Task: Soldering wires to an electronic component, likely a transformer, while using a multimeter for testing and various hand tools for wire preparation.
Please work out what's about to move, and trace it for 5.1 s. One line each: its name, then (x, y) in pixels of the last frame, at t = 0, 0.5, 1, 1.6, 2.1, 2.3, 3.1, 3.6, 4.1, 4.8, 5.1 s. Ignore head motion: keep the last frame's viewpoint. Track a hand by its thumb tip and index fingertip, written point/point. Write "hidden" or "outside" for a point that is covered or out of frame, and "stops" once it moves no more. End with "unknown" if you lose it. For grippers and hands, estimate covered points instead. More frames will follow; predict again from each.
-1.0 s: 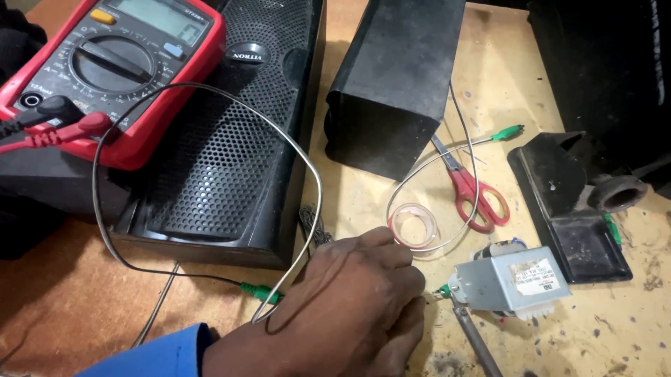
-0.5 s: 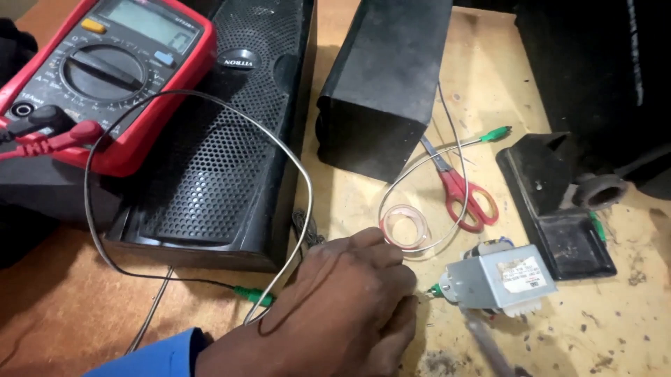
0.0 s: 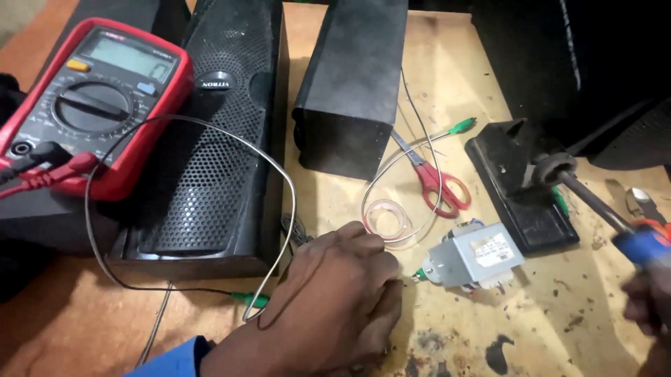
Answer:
blue and grey soldering iron: (642, 243) (587, 225) stops
grey metal transformer: (476, 257) (476, 257) (496, 251) (513, 225) (513, 225) (513, 225) (500, 243) (468, 246) (468, 245) (474, 250) (474, 250)
thin cable with small green connector: (419, 275) (418, 274) (419, 274) (425, 272) (424, 276) (426, 274) (422, 270) (420, 270) (320, 307) stops
left hand: (396, 293)/(374, 298) (400, 285)/(379, 294) (394, 274)/(376, 282) (404, 270)/(383, 295) (409, 279)/(393, 296) (414, 279)/(400, 291) (404, 278)/(390, 290) (409, 276)/(399, 281) (384, 246)/(394, 213) outside (432, 376)/outside
right hand: (631, 245)/(624, 239) (546, 263)/(524, 245) (488, 258)/(533, 223) (435, 280)/(435, 266) (436, 274)/(428, 272) (438, 275)/(424, 265) (477, 246)/(513, 204) (444, 254)/(492, 205) (432, 256)/(491, 198) (361, 273)/(367, 255) (319, 259)/(339, 241)

